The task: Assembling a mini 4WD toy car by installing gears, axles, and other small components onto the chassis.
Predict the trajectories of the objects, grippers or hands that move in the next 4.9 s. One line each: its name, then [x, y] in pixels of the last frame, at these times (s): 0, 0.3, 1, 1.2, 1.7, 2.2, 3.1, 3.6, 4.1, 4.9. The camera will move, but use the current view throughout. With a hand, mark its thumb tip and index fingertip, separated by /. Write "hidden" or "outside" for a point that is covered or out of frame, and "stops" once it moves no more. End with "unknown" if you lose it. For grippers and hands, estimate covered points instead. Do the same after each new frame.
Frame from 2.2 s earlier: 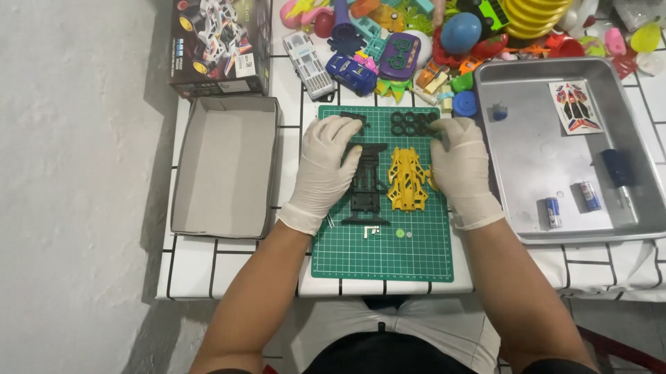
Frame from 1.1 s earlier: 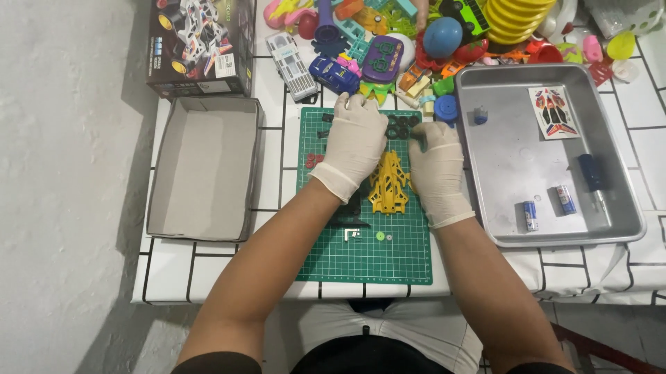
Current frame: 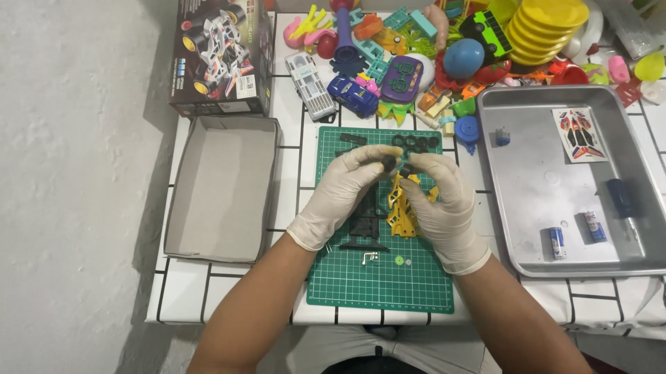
black rubber tire: [388, 163] [393, 163] [381, 154] [385, 158] [383, 156] [387, 162] [385, 167] [356, 142] [371, 156] [391, 166]
black plastic wheel hub: [405, 171] [414, 170] [405, 192] [405, 191] [410, 195] [436, 160] [417, 172] [451, 160] [444, 157] [399, 176]
left hand: [389, 167]/[395, 148] [391, 165]/[398, 150] [382, 158]/[385, 137] [387, 164]/[387, 140] [383, 162]/[385, 141] [385, 168]/[387, 146] [383, 162]/[391, 153] [354, 139]/[358, 124] [369, 154]/[375, 138] [393, 171]/[391, 149]
right hand: [403, 175]/[411, 159] [411, 173]/[423, 156] [398, 198]/[406, 182] [396, 194]/[404, 178] [400, 197]/[408, 183] [443, 167]/[434, 149] [413, 176]/[423, 159] [448, 163]/[457, 149] [441, 160]/[449, 147] [394, 182]/[406, 168]

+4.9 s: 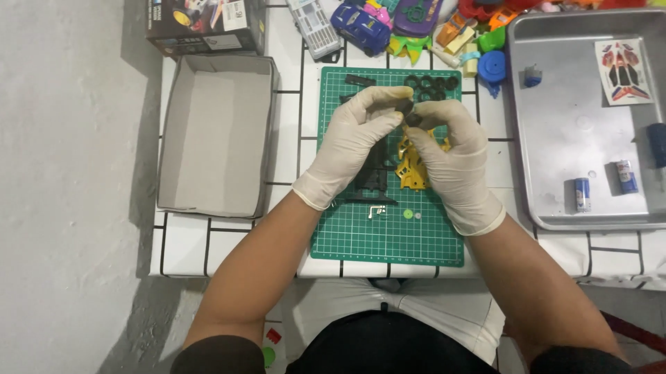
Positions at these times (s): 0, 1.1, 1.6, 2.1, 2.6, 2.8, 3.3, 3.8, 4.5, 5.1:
black rubber tire: [403, 107] [413, 113] [413, 115] [411, 116] [412, 118] [412, 118] [400, 100] hidden hidden hidden
black plastic wheel hub: [412, 118] [414, 119] [414, 120] [412, 117] [413, 118] [413, 118] [400, 100] hidden hidden hidden
black plastic wheel hub: [437, 96] [437, 96] [437, 96] [437, 96] [437, 96] [437, 96] [437, 96] [443, 106] [446, 109] [437, 110]
left hand: [406, 113]/[404, 87] [416, 125]/[415, 97] [414, 125]/[412, 101] [410, 124]/[411, 103] [415, 123]/[416, 103] [415, 120]/[416, 103] [402, 98]/[403, 84] [407, 97]/[411, 95] [415, 102]/[417, 101] [436, 98]/[414, 89]
right hand: [406, 126]/[420, 110] [408, 126]/[422, 104] [409, 126]/[422, 106] [410, 123]/[420, 108] [411, 124]/[422, 112] [410, 124]/[421, 114] [471, 111]/[451, 92] [454, 117]/[444, 109] [446, 116]/[444, 108] [446, 116]/[445, 110]

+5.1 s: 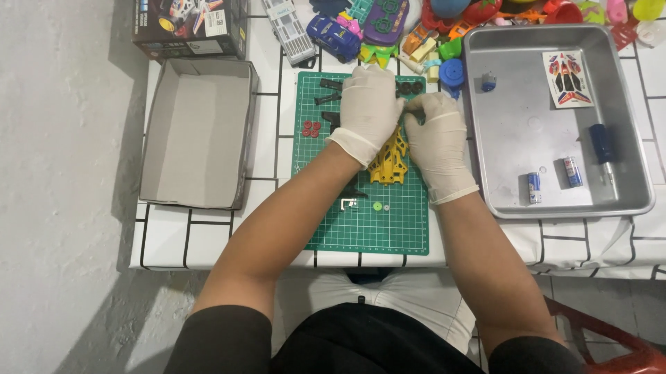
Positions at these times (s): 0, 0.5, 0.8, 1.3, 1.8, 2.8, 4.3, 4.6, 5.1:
black rubber tire: [383, 100] [374, 101] [368, 102] [357, 98] [364, 102] [374, 110] [378, 104] [376, 110] [410, 105]
black plastic wheel hub: [400, 108] [391, 108] [385, 108] [370, 116] [370, 112] [374, 115] [378, 104] [376, 110] [410, 105]
left hand: [402, 99]/[382, 90] [401, 93]/[386, 86] [371, 111]/[371, 88] [356, 105]/[361, 84] [362, 107]/[362, 91] [367, 112]/[370, 95] [358, 102]/[362, 88] [367, 108]/[368, 91] [345, 100]/[346, 78]
right hand: [410, 114]/[409, 109] [412, 113]/[412, 105] [389, 114]/[386, 91] [370, 121]/[374, 106] [368, 118]/[374, 105] [369, 120]/[384, 100] [376, 110]/[391, 84] [372, 115]/[379, 93] [410, 112]/[413, 92]

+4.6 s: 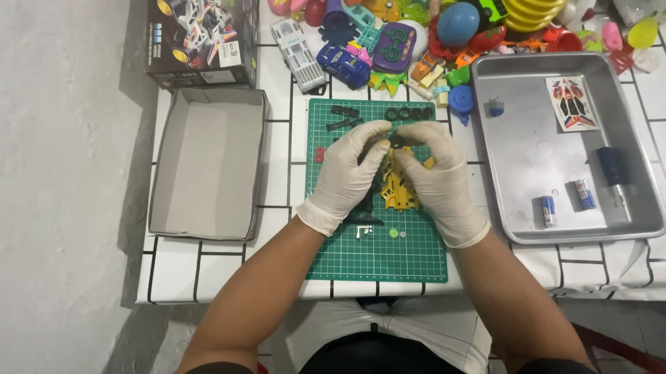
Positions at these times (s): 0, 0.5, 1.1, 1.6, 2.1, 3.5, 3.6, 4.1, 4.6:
black rubber tire: [396, 141] [425, 132] [416, 135] [410, 136] stops
black rubber tire: [391, 113] [391, 113] [385, 107] [380, 101] [377, 110] [377, 113] [379, 112] [384, 117] [384, 118]
black plastic wheel hub: [396, 141] [425, 132] [416, 135] [410, 136] stops
black plastic wheel hub: [415, 113] [415, 113] [421, 115] [424, 105] [384, 109] [377, 111] [378, 112] [383, 114] [384, 115]
left hand: [389, 140]/[389, 123] [367, 132]/[369, 111] [391, 120]/[388, 110] [383, 111]/[387, 95] [379, 117]/[381, 90] [380, 122]/[376, 92] [381, 122]/[376, 91] [378, 121]/[380, 98] [378, 120]/[384, 102]
right hand: [392, 146]/[400, 125] [426, 140]/[428, 121] [418, 117]/[418, 110] [419, 112]/[420, 103] [383, 117]/[389, 101] [380, 121]/[387, 98] [383, 120]/[389, 98] [381, 124]/[389, 108] [382, 124]/[388, 112]

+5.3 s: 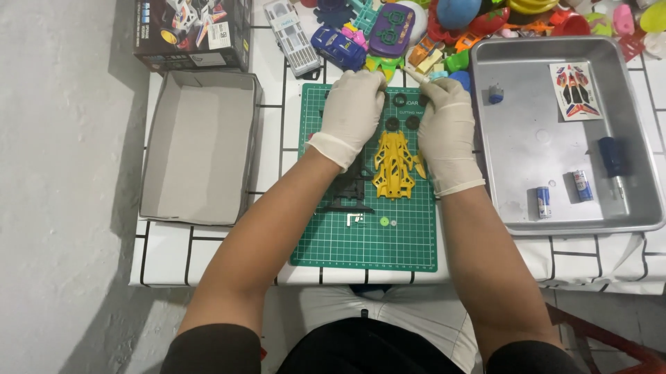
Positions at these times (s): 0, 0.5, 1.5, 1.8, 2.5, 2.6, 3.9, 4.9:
black rubber tire: [400, 100] [399, 99] [352, 104] [356, 108] [361, 104] [362, 103] [365, 107] hidden
black plastic wheel hub: [424, 100] [422, 99] [363, 113] [365, 110] [365, 110] [365, 110] [368, 107] hidden
left hand: [378, 93]/[380, 95] [399, 98]/[389, 89] [360, 111]/[362, 82] [363, 114]/[365, 83] [358, 112]/[356, 80] [360, 113]/[358, 81] [361, 106]/[366, 91] [413, 169]/[351, 94]
right hand: [432, 95]/[422, 85] [428, 108]/[417, 94] [356, 116]/[365, 103] [356, 114]/[368, 99] [363, 113]/[370, 88] [362, 113]/[371, 90] [369, 111]/[375, 104] [397, 79]/[414, 44]

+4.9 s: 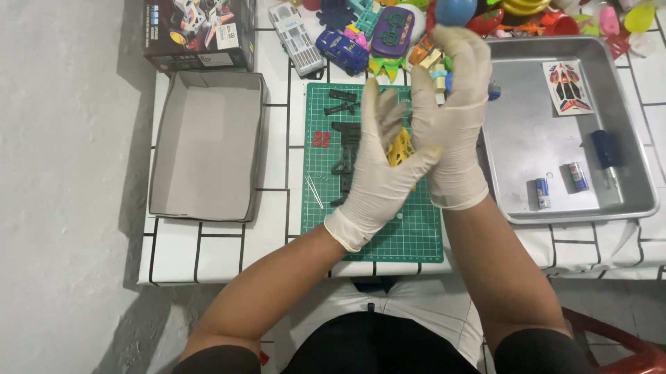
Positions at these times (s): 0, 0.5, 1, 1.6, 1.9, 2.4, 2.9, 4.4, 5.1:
left hand: [437, 150]/[370, 83] [520, 301]/[499, 218] [520, 327]/[500, 240] [301, 114]/[380, 33] [314, 114]/[419, 113] [282, 208]/[467, 72] [257, 211]/[439, 81] [364, 129]/[371, 125] [404, 198]/[411, 133]
right hand: [418, 66]/[435, 31] [478, 114]/[523, 71] [467, 136]/[498, 104] [372, 310]/[378, 310] [362, 326]/[369, 325] outside/[322, 298] [359, 293]/[342, 250] [441, 106]/[435, 126] [431, 164]/[430, 140]

